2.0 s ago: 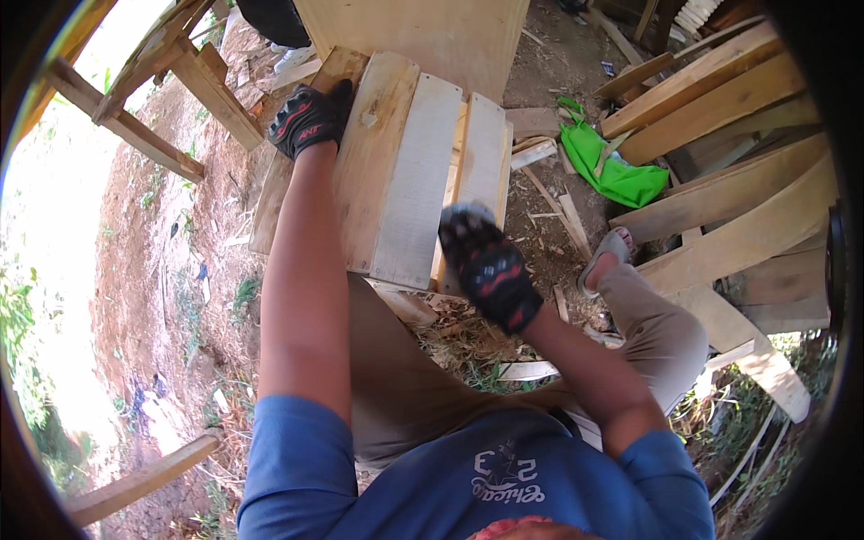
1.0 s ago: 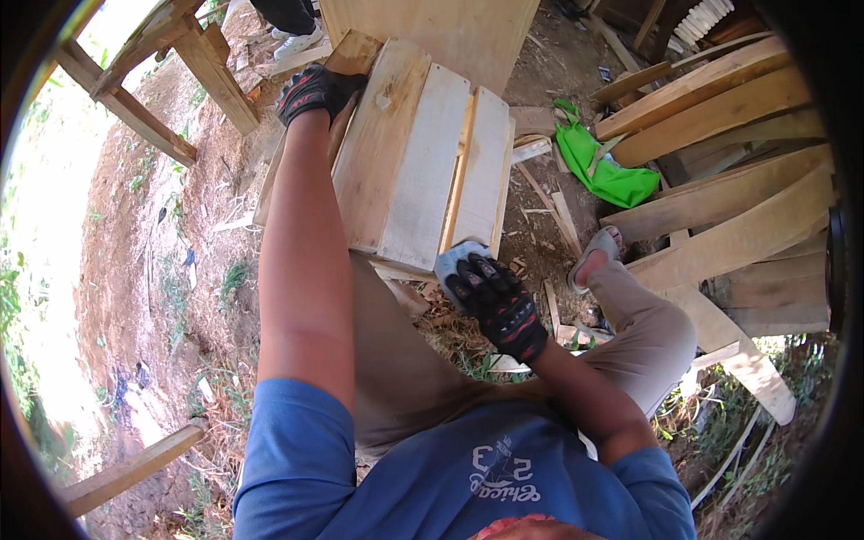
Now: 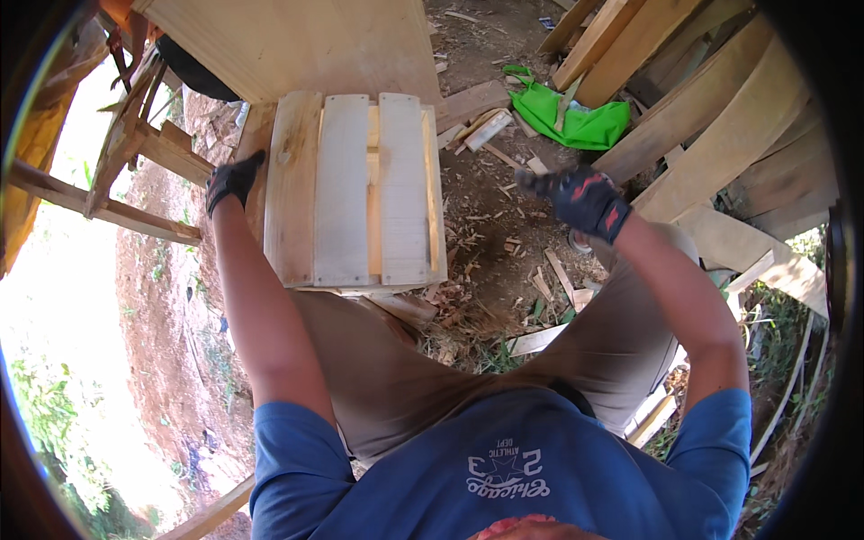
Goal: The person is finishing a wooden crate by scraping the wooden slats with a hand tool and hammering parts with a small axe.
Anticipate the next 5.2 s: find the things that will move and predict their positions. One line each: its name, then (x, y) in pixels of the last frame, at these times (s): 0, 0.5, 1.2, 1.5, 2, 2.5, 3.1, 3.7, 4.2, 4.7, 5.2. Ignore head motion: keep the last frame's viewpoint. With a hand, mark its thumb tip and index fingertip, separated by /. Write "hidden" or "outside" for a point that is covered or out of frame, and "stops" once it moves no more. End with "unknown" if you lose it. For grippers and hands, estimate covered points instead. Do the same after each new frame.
slatted wooden crate: (344, 192) (317, 197) (308, 199) (341, 195) (365, 192) (371, 248) (382, 255) (458, 206) (494, 156) (424, 192) (408, 206)
light blue folded sandpaper: (527, 182) (520, 168) (528, 158) (530, 158) (530, 153) hidden hidden hidden hidden hidden (511, 141)
left hand: (264, 150)/(234, 168) (231, 172)/(211, 193) (229, 170)/(217, 196) (253, 154)/(231, 182) (279, 150)/(249, 173) (278, 186)/(253, 201) (262, 211)/(256, 235) (394, 168)/(347, 157) (346, 155)/(354, 179) (273, 232)/(295, 233) (288, 244)/(301, 257)
right hand: (553, 192)/(548, 186) (539, 179)/(525, 171) (554, 169)/(539, 161) (551, 164)/(533, 162) (545, 160)/(535, 156) (504, 234)/(512, 232) (454, 269)/(451, 264) (497, 249)/(492, 245) (546, 199)/(534, 192) (514, 194)/(510, 196) (515, 169)/(519, 171)

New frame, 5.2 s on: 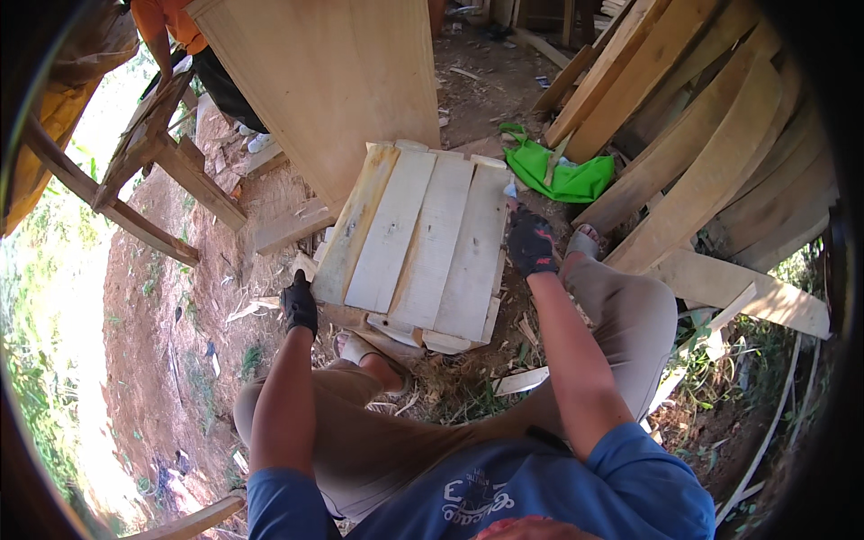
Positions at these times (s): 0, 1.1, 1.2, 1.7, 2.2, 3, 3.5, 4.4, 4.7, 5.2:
slatted wooden crate: (416, 243) (375, 222) (375, 222) (399, 237) (420, 243) (405, 252) (406, 254) (417, 249) (416, 246) (412, 241)
light blue folded sandpaper: (510, 193) (500, 167) (499, 170) (489, 225) (477, 276) (485, 215) (465, 326) (521, 211) (516, 233) (516, 210)
left hand: (299, 271)/(308, 286) (457, 271)/(432, 268) (432, 252)/(410, 252) (413, 253)/(385, 254) (430, 322)/(405, 302) (415, 328)/(411, 315) (417, 328)/(404, 311) stops
right hand: (512, 218)/(516, 220) (501, 178)/(504, 179) (500, 176)/(502, 175) (489, 251)/(485, 234) (476, 308)/(471, 284) (481, 242)/(480, 223) (490, 356)/(473, 330) (510, 225)/(512, 224) (509, 248)/(514, 255) (512, 222)/(515, 225)

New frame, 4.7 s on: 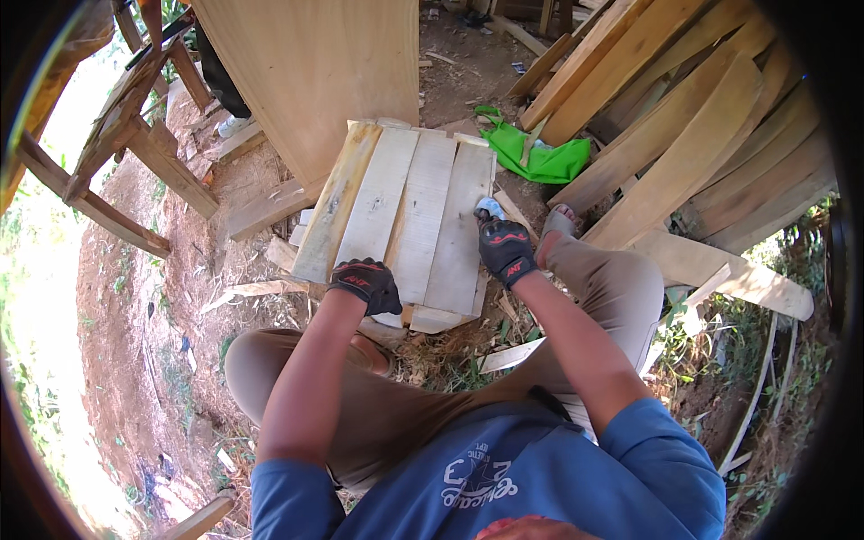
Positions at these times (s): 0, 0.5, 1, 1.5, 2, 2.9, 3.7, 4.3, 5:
light blue folded sandpaper: (489, 209) (487, 187) (486, 202) (501, 157) (493, 165) (486, 243) (488, 209) (488, 188) (489, 167)
right hand: (483, 224)/(487, 231) (484, 198)/(486, 202) (480, 220)/(481, 217) (498, 170)/(502, 170) (486, 177)/(491, 178) (485, 262)/(484, 249) (484, 232)/(486, 217) (484, 205)/(484, 195) (481, 174)/(483, 174)

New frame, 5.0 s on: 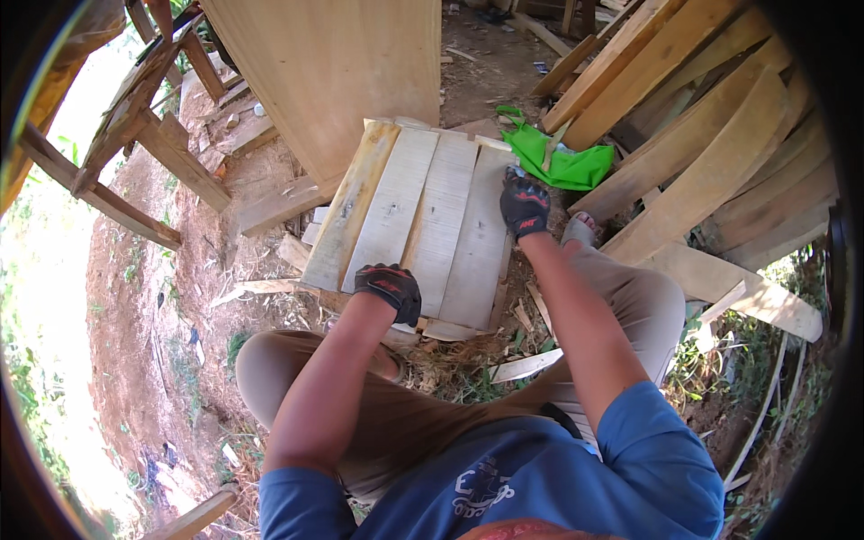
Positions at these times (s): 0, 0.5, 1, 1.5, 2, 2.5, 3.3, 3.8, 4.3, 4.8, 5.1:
light blue folded sandpaper: (516, 173) (523, 171) (508, 252) (509, 243) (511, 234) (513, 230) (503, 297) (499, 304) (500, 311) (512, 308) (514, 283)
left hand: (409, 320)/(405, 303) (411, 312)/(405, 298) stops
right hand: (508, 180)/(510, 180) (512, 180)/(513, 179) (501, 270)/(502, 266) (505, 256)/(506, 258) (509, 254)/(512, 251) (506, 245)/(510, 238) (506, 320)/(502, 299) (498, 325)/(500, 313) (504, 333)/(500, 311) (507, 331)/(507, 304) (508, 313)/(508, 285)

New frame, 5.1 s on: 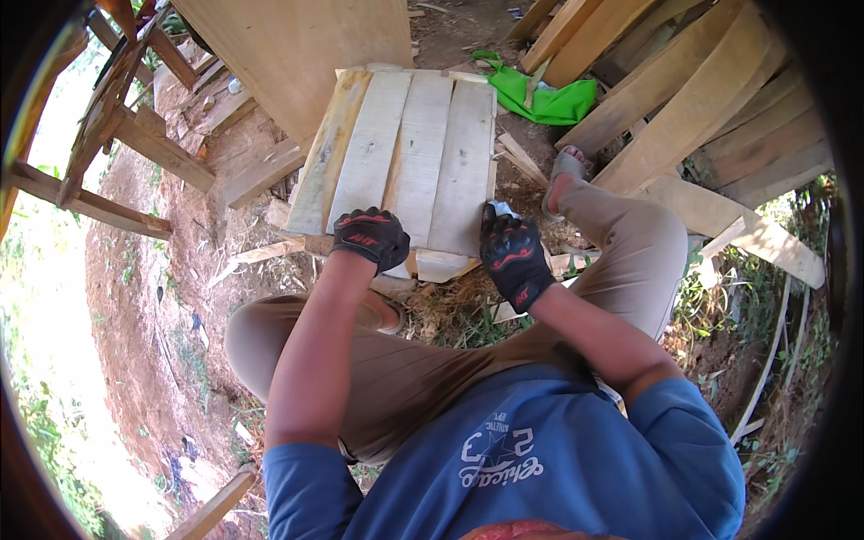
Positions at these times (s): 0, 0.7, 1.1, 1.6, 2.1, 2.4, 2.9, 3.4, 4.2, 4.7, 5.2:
light blue folded sandpaper: (499, 211) (496, 215) (502, 213) (498, 214) (487, 237) (494, 221) (500, 201) (497, 200) (491, 198) (489, 199) (491, 180)
right hand: (496, 242)/(494, 213) (499, 238)/(495, 210) (505, 242)/(501, 211) (492, 246)/(490, 212) (483, 263)/(485, 227) (508, 243)/(503, 213) (503, 230)/(500, 196) (504, 195)/(502, 185) (499, 225)/(492, 196) (496, 222)/(492, 197) (496, 202)/(495, 184)

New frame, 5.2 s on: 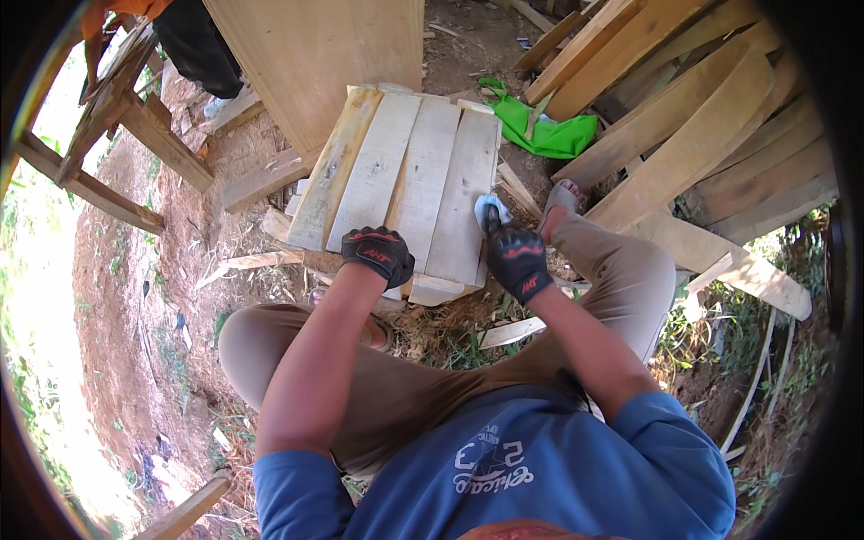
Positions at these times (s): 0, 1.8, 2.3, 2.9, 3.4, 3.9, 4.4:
light blue folded sandpaper: (491, 209) (490, 221) (491, 201) (487, 209) (487, 205) (488, 199) (493, 186)
right hand: (495, 231)/(495, 213) (494, 253)/(496, 225) (491, 230)/(492, 210) (491, 229)/(492, 211) (490, 227)/(492, 217) (489, 221)/(493, 209) (490, 209)/(492, 199)

